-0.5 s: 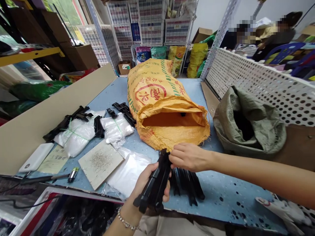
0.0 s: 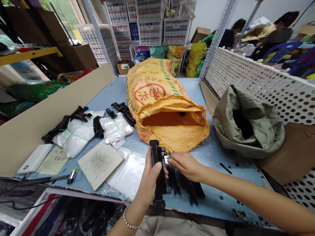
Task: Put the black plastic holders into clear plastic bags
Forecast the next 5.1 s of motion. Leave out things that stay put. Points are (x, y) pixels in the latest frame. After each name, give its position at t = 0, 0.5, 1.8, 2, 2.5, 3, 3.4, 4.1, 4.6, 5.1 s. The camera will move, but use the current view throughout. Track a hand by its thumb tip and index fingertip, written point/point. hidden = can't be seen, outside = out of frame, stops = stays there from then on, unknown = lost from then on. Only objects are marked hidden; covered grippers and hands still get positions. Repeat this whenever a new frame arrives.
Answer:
black plastic holder pair: (158, 174) (167, 171) (183, 170) (213, 145) (244, 122) hidden hidden hidden hidden hidden
black plastic holder pair: hidden hidden hidden hidden hidden hidden (158, 120) (158, 120) (161, 121) (176, 154)
black plastic holder pair: hidden hidden hidden hidden hidden hidden hidden (156, 157) (161, 174) (164, 176)
black plastic holder pair: (195, 189) (195, 189) (195, 189) (195, 189) (195, 189) (195, 189) (195, 189) (192, 177) (206, 164) (206, 164)
left hand: (161, 162)/(154, 150) (171, 168)/(157, 148) (185, 169)/(169, 149) (182, 162)/(168, 146) (176, 159)/(169, 148) (167, 154)/(165, 148) unknown
right hand: (168, 163)/(171, 169) (175, 152)/(175, 158) (180, 180)/(174, 178) (209, 152)/(201, 150) (200, 124)/(193, 126) (180, 110)/(178, 112) (183, 153)/(177, 146) (165, 174)/(168, 176) (165, 125)/(165, 129) (185, 159)/(184, 165)

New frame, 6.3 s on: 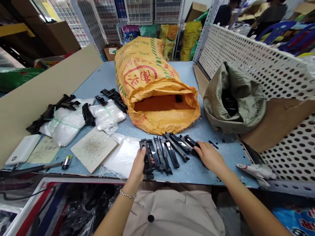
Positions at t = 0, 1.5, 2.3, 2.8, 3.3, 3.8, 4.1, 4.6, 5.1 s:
black plastic holder pair: (147, 157) (126, 154) (137, 146) (142, 170) (141, 178) (148, 173) (140, 154) hidden hidden
black plastic holder pair: (159, 154) (159, 154) (159, 154) (159, 154) (159, 154) (159, 154) (159, 154) (157, 158) (157, 141)
black plastic holder pair: (194, 146) (185, 156) stops
clear plastic bag: hidden (125, 155) (121, 157) (129, 151) (130, 151) (132, 150) (140, 150) hidden hidden
left hand: (145, 146)/(148, 150) (128, 160)/(125, 163) (117, 164)/(119, 165) (123, 166)/(125, 150) (122, 166)/(121, 149) (127, 165)/(127, 148) (144, 184)/(148, 165) (72, 217)/(74, 208) (133, 159)/(133, 162)
right hand: (196, 146)/(195, 143) (134, 163)/(131, 165) (143, 154)/(140, 156) (150, 170)/(143, 181) (155, 174)/(144, 194) (158, 170)/(147, 192) (143, 175)/(142, 170) (154, 144)/(147, 149) (159, 152)/(156, 146)

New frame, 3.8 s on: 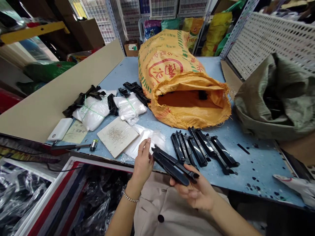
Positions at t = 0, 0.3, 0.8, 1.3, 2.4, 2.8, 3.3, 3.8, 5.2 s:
black plastic holder pair: (173, 165) (166, 145) hidden hidden hidden hidden hidden hidden hidden
black plastic holder pair: (179, 148) (179, 148) (179, 153) (182, 136) (168, 139) (158, 140) (161, 153) (156, 151) hidden
clear plastic bag: (156, 142) (165, 142) hidden hidden hidden hidden hidden hidden hidden
left hand: (149, 155)/(151, 139) (168, 176)/(175, 158) (99, 194)/(99, 187) (153, 151)/(153, 153) (148, 148)/(147, 152) (144, 150)/(147, 151) (142, 156)/(148, 142) (150, 173)/(159, 158) (122, 153)/(123, 140)
right hand: (182, 165)/(172, 184) (168, 167)/(166, 162) (176, 139)/(168, 143) (185, 146)/(180, 141) (169, 148)/(165, 149) (158, 147)/(156, 149) (162, 160)/(159, 163) (161, 158)/(160, 162) (140, 142)/(136, 141)

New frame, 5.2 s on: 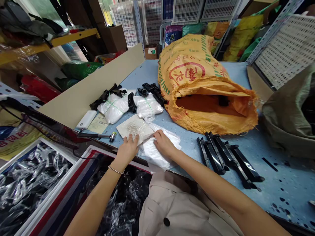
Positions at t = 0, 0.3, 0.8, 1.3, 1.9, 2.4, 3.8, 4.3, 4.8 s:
black plastic holder pair: (211, 156) (211, 156) (211, 156) (212, 156) (203, 158) (190, 154) (218, 175) (215, 159) (216, 159)
clear plastic bag: hidden hidden hidden (169, 144) (167, 148) (169, 147) (193, 145) (189, 148) (191, 147)
left hand: (137, 147)/(139, 136) (134, 145)/(138, 132) (147, 155)/(149, 148) (168, 154)/(168, 158) (165, 156)/(163, 160) (174, 154)/(169, 155) (184, 155)/(191, 139) (174, 161)/(185, 154) (173, 161)/(186, 149)
right hand: (155, 140)/(151, 138) (153, 143)/(149, 142) (196, 135)/(191, 134) (212, 162)/(214, 157) (207, 162)/(204, 153) (186, 163)/(181, 159) (217, 183)/(208, 185) (209, 165)/(202, 160) (207, 164)/(199, 162)

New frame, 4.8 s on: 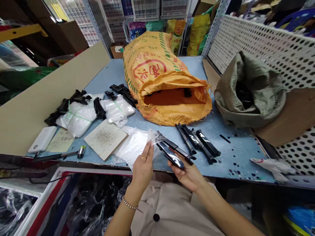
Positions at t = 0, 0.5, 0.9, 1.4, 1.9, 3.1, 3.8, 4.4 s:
black plastic holder pair: (173, 151) (162, 152) hidden hidden hidden hidden hidden hidden
black plastic holder pair: (188, 139) (188, 139) (188, 139) (180, 141) (166, 149) (158, 139) (155, 140) (168, 155)
clear plastic bag: (161, 143) (160, 149) hidden hidden hidden hidden hidden hidden
clear plastic bag: hidden hidden hidden hidden (146, 146) (147, 150) (150, 155) (155, 152)
left hand: (148, 160)/(155, 146) (174, 177)/(180, 159) (101, 206)/(105, 196) (150, 162)/(146, 160) (149, 149)/(148, 152) (145, 145)/(147, 142) (149, 148)/(147, 150) (151, 149)/(152, 134)
right hand: (176, 155)/(170, 154) (171, 161)/(168, 156) (195, 143)/(196, 137) (187, 146)/(185, 142) (165, 159)/(162, 155) (158, 148)/(159, 149) (157, 148)/(160, 149) (176, 161)/(172, 162)

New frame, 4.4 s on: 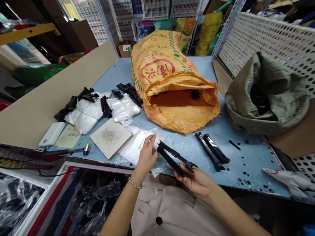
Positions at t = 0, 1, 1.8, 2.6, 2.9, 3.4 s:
clear plastic bag: (160, 154) (106, 193) hidden hidden hidden hidden
clear plastic bag: hidden (171, 141) (172, 136) (175, 139) (175, 142) (181, 145)
left hand: (155, 150)/(158, 136) (102, 207)/(104, 203) (169, 141)/(168, 144) (173, 147)/(172, 145) (173, 148)/(169, 152) (166, 150)/(173, 150)
right hand: (181, 165)/(177, 166) (164, 163)/(160, 152) (174, 149)/(173, 142) (173, 147)/(171, 143) (172, 147)/(172, 144) (192, 142)/(190, 145)

